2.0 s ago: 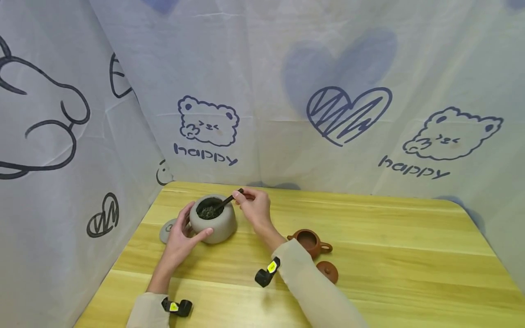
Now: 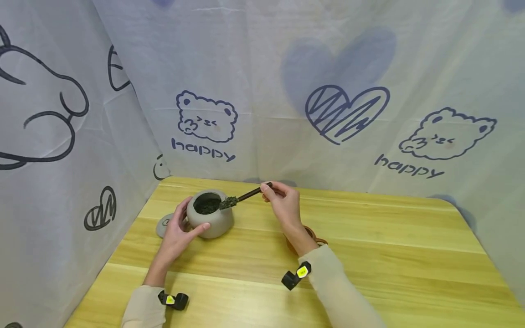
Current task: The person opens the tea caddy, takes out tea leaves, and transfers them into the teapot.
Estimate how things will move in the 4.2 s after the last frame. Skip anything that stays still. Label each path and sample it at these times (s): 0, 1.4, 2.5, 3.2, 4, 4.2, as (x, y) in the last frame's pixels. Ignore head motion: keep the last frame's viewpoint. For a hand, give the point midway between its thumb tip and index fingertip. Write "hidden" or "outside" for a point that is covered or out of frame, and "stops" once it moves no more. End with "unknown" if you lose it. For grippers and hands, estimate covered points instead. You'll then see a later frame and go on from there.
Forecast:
dark wooden tea scoop: (246, 195) (279, 206) (312, 216) (324, 221) (322, 226) (321, 227)
right hand: (260, 184) (294, 195) (326, 206) (337, 211) (332, 215) (330, 216)

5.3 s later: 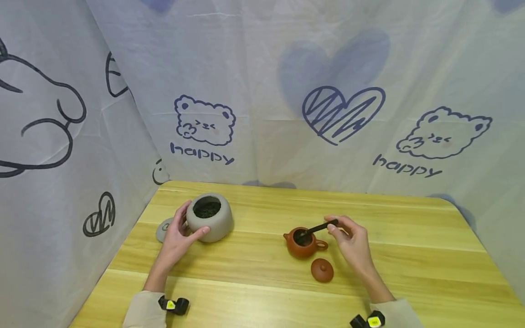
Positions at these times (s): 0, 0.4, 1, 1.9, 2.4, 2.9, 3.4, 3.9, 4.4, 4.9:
dark wooden tea scoop: (317, 229) (319, 227) (322, 222) (304, 217) (284, 210) (259, 201) (236, 196) (225, 196) (220, 201) (217, 204)
right hand: (322, 218) (324, 217) (330, 212) (315, 207) (295, 201) (272, 192) (248, 185) (231, 185) (223, 189) (219, 196)

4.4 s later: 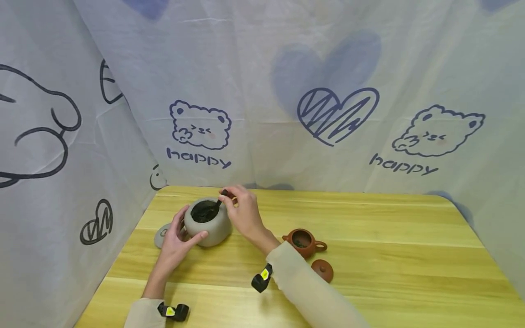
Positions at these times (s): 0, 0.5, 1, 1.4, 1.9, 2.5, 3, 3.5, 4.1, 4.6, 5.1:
dark wooden tea scoop: (217, 205) (215, 208) (214, 208) (215, 209) (217, 209) (220, 207) (222, 203) (226, 201) (232, 198) (245, 197) (262, 199)
right hand: (220, 193) (217, 200) (217, 202) (219, 202) (222, 198) (228, 194) (232, 191) (238, 187) (246, 183) (258, 184) (275, 187)

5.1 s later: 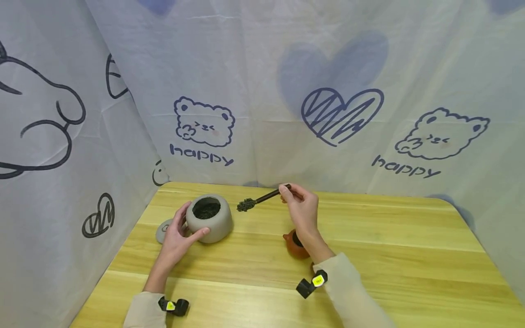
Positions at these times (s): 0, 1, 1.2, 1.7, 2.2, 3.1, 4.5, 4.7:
dark wooden tea scoop: (264, 198) (298, 208) (302, 211) (315, 220) (323, 228) stops
right hand: (277, 185) (311, 196) (316, 199) (328, 209) (335, 217) (332, 219) stops

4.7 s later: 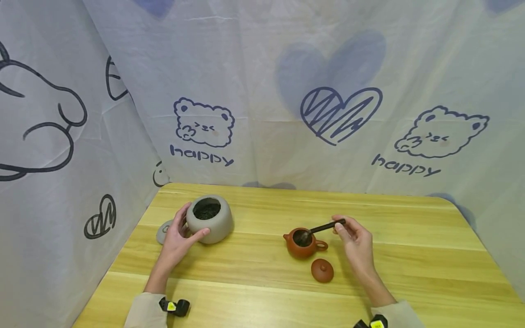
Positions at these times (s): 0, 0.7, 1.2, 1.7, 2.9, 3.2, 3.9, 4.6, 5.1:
dark wooden tea scoop: (322, 228) (335, 227) (356, 238) (368, 248) (369, 251) stops
right hand: (329, 217) (347, 219) (366, 233) (377, 247) (367, 262) (366, 262) (368, 253) (346, 241) (333, 246)

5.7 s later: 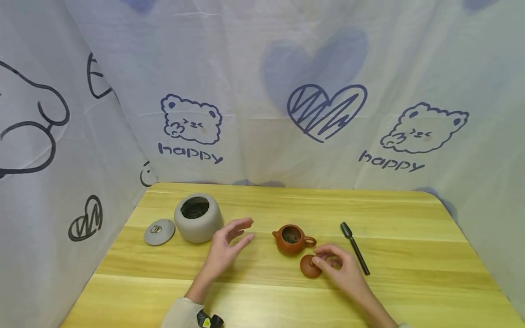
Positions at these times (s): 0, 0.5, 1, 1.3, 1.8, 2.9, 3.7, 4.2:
red clay teapot lid: (311, 266) (311, 266) (311, 266) (311, 266) (311, 266) (311, 262) (308, 250) (301, 242)
left hand: (251, 225) (267, 230) (275, 231) stops
right hand: (309, 250) (306, 256) (305, 257) (305, 257) (305, 257) (306, 253) (304, 242) (297, 235)

